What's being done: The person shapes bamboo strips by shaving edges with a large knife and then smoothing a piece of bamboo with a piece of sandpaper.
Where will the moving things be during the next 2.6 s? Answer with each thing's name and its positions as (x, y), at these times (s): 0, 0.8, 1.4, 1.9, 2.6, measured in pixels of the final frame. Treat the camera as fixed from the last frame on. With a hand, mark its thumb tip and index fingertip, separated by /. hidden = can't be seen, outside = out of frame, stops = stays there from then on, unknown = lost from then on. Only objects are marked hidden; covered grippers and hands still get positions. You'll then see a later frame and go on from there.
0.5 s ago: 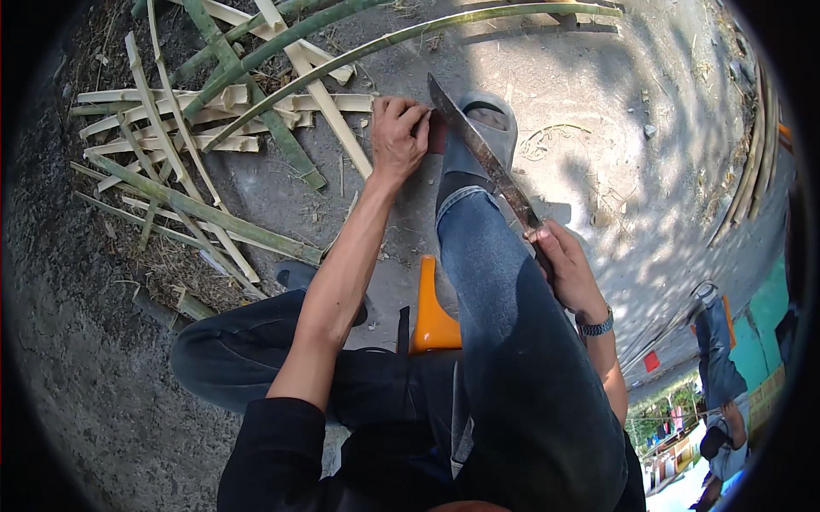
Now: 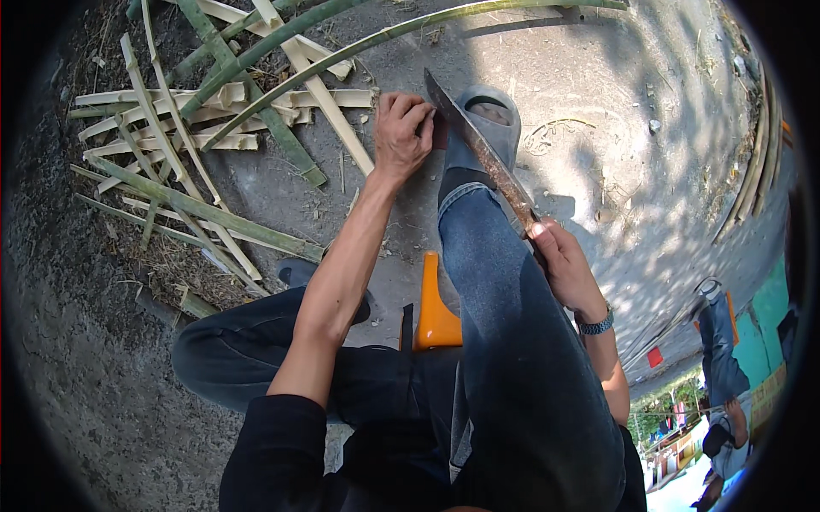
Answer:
large machete-style knife: (500, 175) (496, 199) (493, 187) (502, 194) (551, 205)
left hand: (428, 109)/(428, 102) (429, 111)/(430, 105) (427, 109)/(427, 103) (428, 112)/(428, 106) (409, 116)/(401, 108)
right hand: (535, 222)/(529, 241) (535, 253)/(528, 275) (533, 229)/(534, 256) (540, 233)/(543, 265) (609, 267)/(600, 290)

